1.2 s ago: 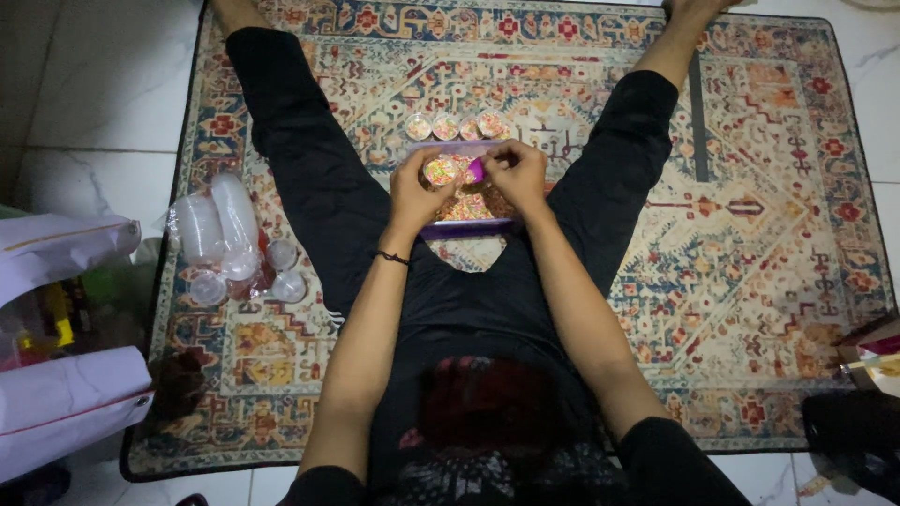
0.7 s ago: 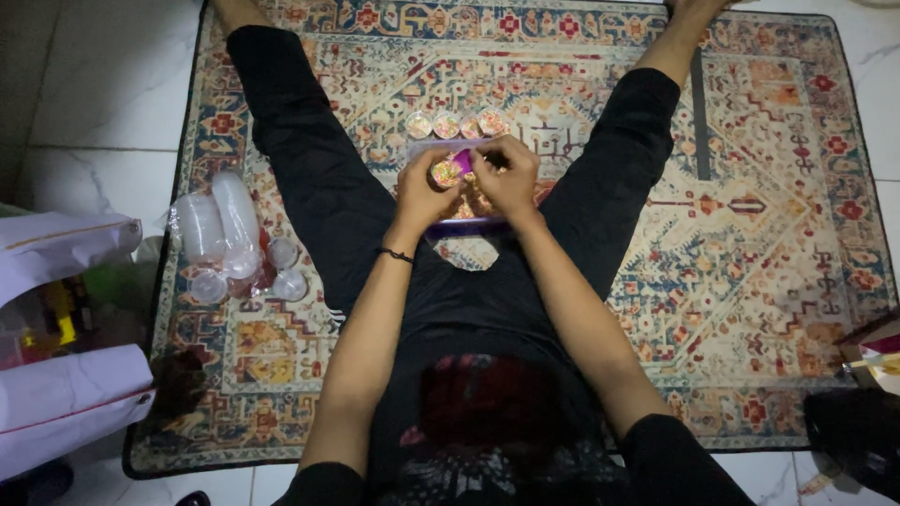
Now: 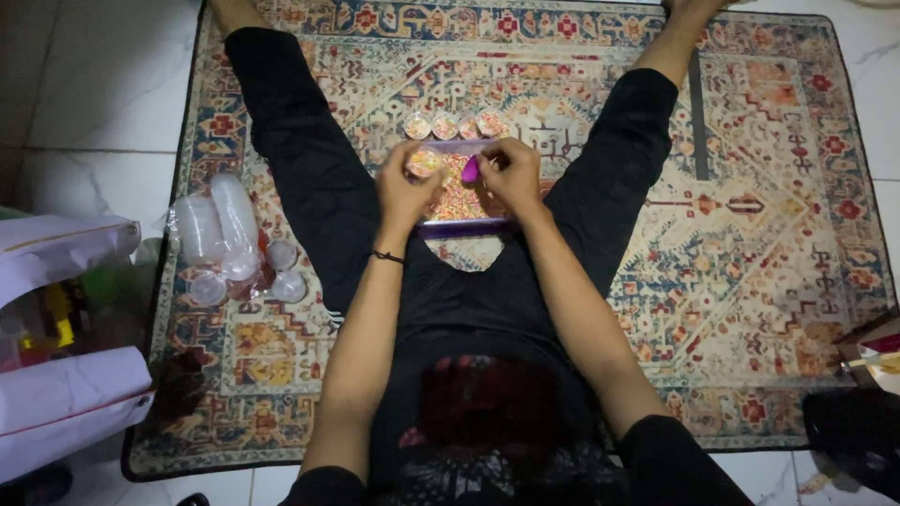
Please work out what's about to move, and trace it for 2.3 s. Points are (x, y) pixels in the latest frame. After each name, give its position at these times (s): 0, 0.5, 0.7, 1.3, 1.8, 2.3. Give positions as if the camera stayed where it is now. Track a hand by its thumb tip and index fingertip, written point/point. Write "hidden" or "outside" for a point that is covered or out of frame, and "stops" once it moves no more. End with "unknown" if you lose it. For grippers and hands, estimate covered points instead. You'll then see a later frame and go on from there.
small clear cup of colorful sprinkles: (423, 164) (422, 163) (428, 164) (431, 166) (432, 166) (443, 176)
magenta plastic spoon: (470, 170) (463, 184) (462, 187) (463, 183) (469, 166) (468, 149)
left hand: (445, 173)/(422, 142) (442, 174)/(422, 140) (449, 174)/(429, 140) (455, 180)/(436, 145) (453, 181)/(435, 145) (460, 183)/(449, 156)
right hand: (480, 158)/(483, 153) (470, 170)/(471, 165) (466, 174)/(467, 169) (474, 170)/(469, 166) (484, 156)/(482, 150) (483, 139)/(482, 146)

